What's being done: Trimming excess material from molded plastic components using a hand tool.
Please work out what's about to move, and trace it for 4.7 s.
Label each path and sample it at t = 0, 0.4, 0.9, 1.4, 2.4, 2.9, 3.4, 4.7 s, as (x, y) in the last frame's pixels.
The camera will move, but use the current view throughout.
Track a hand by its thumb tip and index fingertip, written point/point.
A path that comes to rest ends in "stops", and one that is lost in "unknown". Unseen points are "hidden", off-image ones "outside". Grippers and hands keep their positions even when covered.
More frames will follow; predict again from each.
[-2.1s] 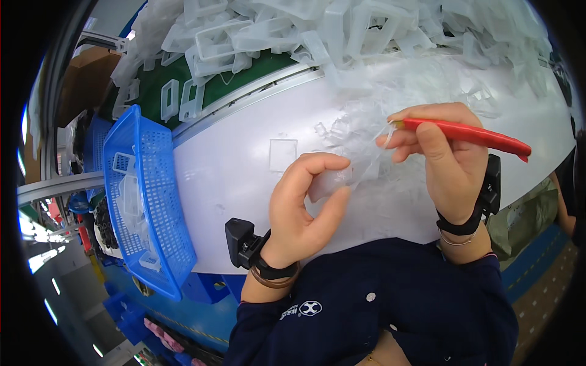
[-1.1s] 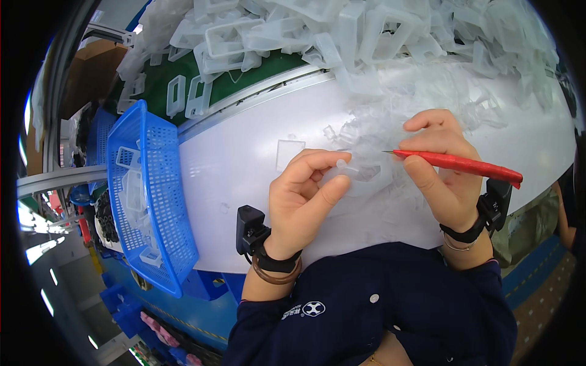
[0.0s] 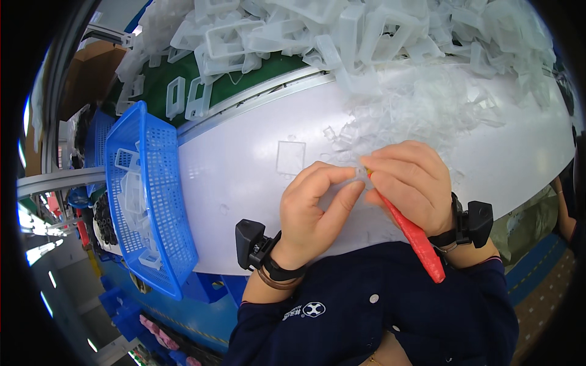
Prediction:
red craft knife: (409, 229) (449, 141) (435, 144) (432, 138) (426, 144) (427, 169) (422, 173) (442, 142)
translucent plastic frame: (357, 183) (341, 181) (231, 205) (103, 194) hidden hidden hidden hidden
translucent plastic frame: (198, 98) (198, 98) (198, 98) (198, 98) (338, 157) (348, 173) (350, 181) (349, 183)
left hand: (355, 189)/(350, 175) (315, 182)/(315, 158) (212, 182)/(212, 149) (121, 197)/(123, 173) (310, 186)/(305, 158) (338, 189)/(325, 149) unknown
right hand: (369, 192)/(378, 173) (404, 140)/(401, 130) (398, 145)/(395, 140) (394, 142)/(392, 137) (402, 163)/(385, 159) (380, 180)/(377, 169) (372, 186)/(372, 174) (410, 138)/(398, 134)

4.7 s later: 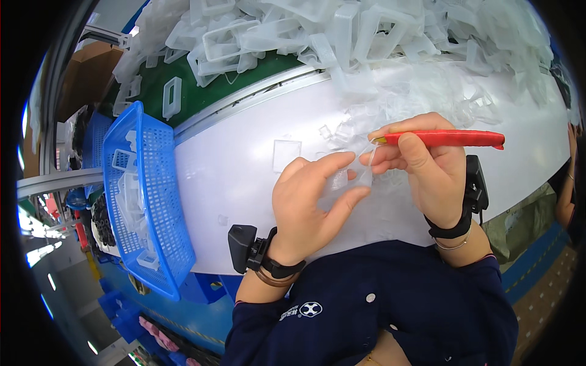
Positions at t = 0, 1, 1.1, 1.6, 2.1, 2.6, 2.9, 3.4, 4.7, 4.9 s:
red craft knife: (440, 138) (424, 175) (421, 173) (421, 180) (444, 152) (431, 163) (425, 162) (443, 121) (426, 198) (418, 208)
translucent plastic frame: (346, 181) (343, 185) (344, 184) (346, 185) (356, 192) (352, 154) (343, 156) (199, 118) hidden hidden
translucent plastic frame: (172, 97) (172, 97) (172, 97) (172, 97) (172, 97) (172, 97) (172, 97) (172, 97) (328, 139) (340, 156)
left hand: (345, 185)/(348, 158) (348, 185)/(345, 166) (350, 187)/(345, 167) (352, 187)/(347, 170) (342, 189)/(345, 174) (329, 183)/(316, 161) (348, 192)/(344, 172) (181, 176)/(173, 162) (311, 179)/(323, 173) (325, 181)/(332, 182)
right hand: (408, 135)/(395, 131) (373, 186)/(370, 171) (372, 184)/(368, 170) (366, 187)/(366, 170) (391, 143)/(396, 128) (386, 188)/(381, 182) (383, 196)/(378, 187) (423, 120)/(411, 126) (374, 202)/(377, 185) (369, 214)/(374, 197)

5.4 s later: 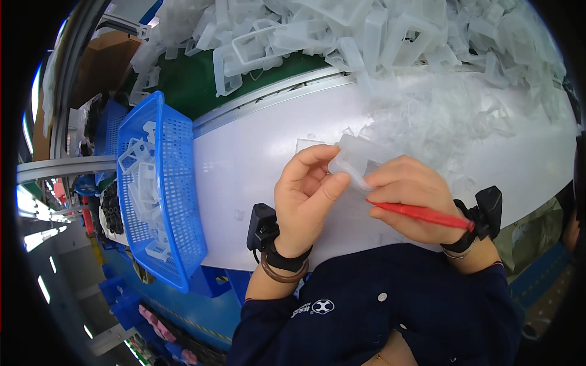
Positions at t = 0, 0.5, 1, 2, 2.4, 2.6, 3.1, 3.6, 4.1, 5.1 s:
red craft knife: (422, 213) (425, 160) (433, 192) (508, 132) (424, 162) (435, 162) (440, 182) (422, 198) (484, 167) (459, 163)
translucent plastic frame: (359, 163) (360, 165) (362, 166) (321, 197) (363, 188) (364, 162) (365, 176) (359, 177) (376, 190) (347, 174)
left hand: (348, 182)/(338, 151) (363, 196)/(357, 169) (360, 195)/(358, 173) (303, 185)/(296, 156) (338, 175)/(342, 133) (344, 175)/(326, 124) (358, 191)/(351, 148) (361, 195)/(358, 154) (367, 205)/(376, 170) (352, 179)/(343, 151)
right hand: (374, 213)/(379, 199) (399, 172)/(387, 172) (384, 182)/(388, 173) (471, 137)/(467, 129) (388, 187)/(383, 182) (391, 170)/(390, 162) (391, 192)/(392, 178) (377, 194)/(382, 179) (440, 142)/(437, 126) (415, 154)/(416, 147)

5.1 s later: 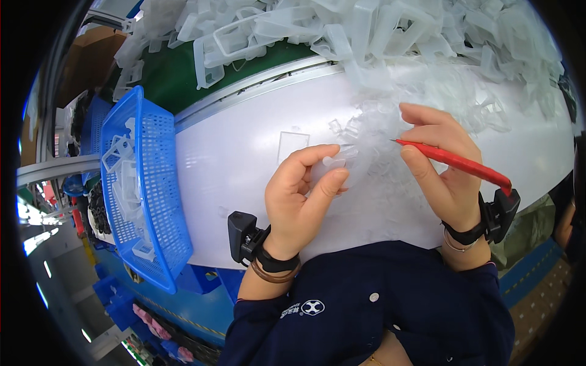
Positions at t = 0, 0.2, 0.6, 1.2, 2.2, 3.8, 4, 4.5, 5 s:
red craft knife: (455, 160) (466, 146) (434, 177) (432, 179) (452, 140) (429, 194) (432, 174) (488, 135) (439, 175)
translucent plastic frame: (334, 168) (354, 169) (355, 182) (354, 181) (254, 204) hidden hidden hidden hidden
translucent plastic frame: (209, 64) (209, 64) (209, 64) (209, 64) (209, 64) (331, 144) (338, 152) (303, 139) (351, 171)
left hand: (339, 175)/(329, 145) (341, 176)/(339, 147) (358, 185)/(365, 164) (359, 184)/(362, 169) (247, 190)/(258, 165) (318, 154)/(297, 117) (332, 161)/(308, 130) (307, 165)/(285, 132) (348, 191)/(332, 146)
right hand: (407, 149)/(409, 142) (417, 146)/(417, 138) (382, 184)/(382, 169) (379, 184)/(379, 169) (414, 138)/(409, 133) (379, 197)/(374, 180) (384, 189)/(377, 177) (439, 128)/(440, 120) (384, 187)/(387, 175)

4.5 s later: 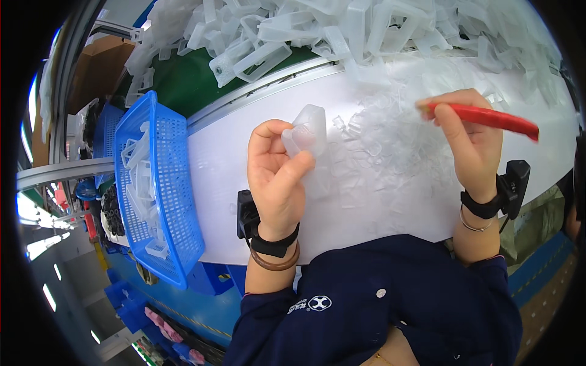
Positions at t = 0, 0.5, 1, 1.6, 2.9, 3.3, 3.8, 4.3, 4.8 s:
red craft knife: (483, 117) (435, 157) (418, 178) (461, 119) (410, 211) (455, 120) (453, 121) (446, 114) (435, 125)
translucent plastic frame: (307, 134) (352, 160) (348, 162) (359, 165) (355, 170) (349, 161) (257, 180) (146, 165) hidden
left hand: (310, 156)/(288, 126) (348, 179)/(332, 136) (353, 179)/(339, 140) (354, 173)/(353, 143) (359, 176)/(355, 159) (325, 162)/(327, 137) (217, 162)/(235, 139) (141, 182)/(143, 164) (212, 93)/(207, 85)
right hand: (434, 114)/(435, 107) (382, 172)/(384, 160) (369, 174)/(374, 162) (422, 122)/(423, 116) (372, 177)/(375, 160) (411, 115)/(406, 109) (416, 116)/(410, 111) (409, 115)/(404, 111) (397, 126)/(396, 121)

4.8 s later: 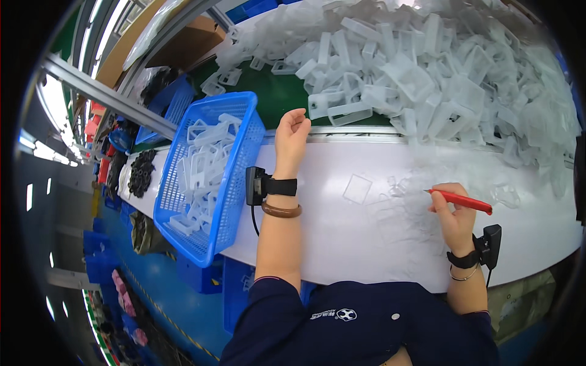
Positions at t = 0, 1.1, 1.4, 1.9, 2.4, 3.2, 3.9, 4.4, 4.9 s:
red craft knife: (461, 200) (454, 208) (454, 214) (451, 219) (435, 251) (451, 201) (450, 217) (446, 218) (459, 225)
translucent plastic frame: (350, 113) (412, 216) (397, 212) (395, 222) (393, 216) (378, 214) (390, 228) (389, 228) (395, 238)
left hand: (307, 119)/(304, 111) (396, 202)/(397, 177) (392, 210)/(394, 184) (396, 218)/(396, 189) (394, 220)/(397, 194) (374, 208)/(389, 191) (396, 217)/(400, 203) (398, 220)/(402, 210) (394, 217)/(398, 211)
right hand: (435, 195)/(435, 192) (434, 218)/(429, 221) (420, 223)/(421, 219) (416, 220)/(420, 213) (417, 218)/(423, 209) (449, 199)/(437, 206) (420, 218)/(420, 207) (416, 218)/(416, 210) (428, 206)/(433, 194)

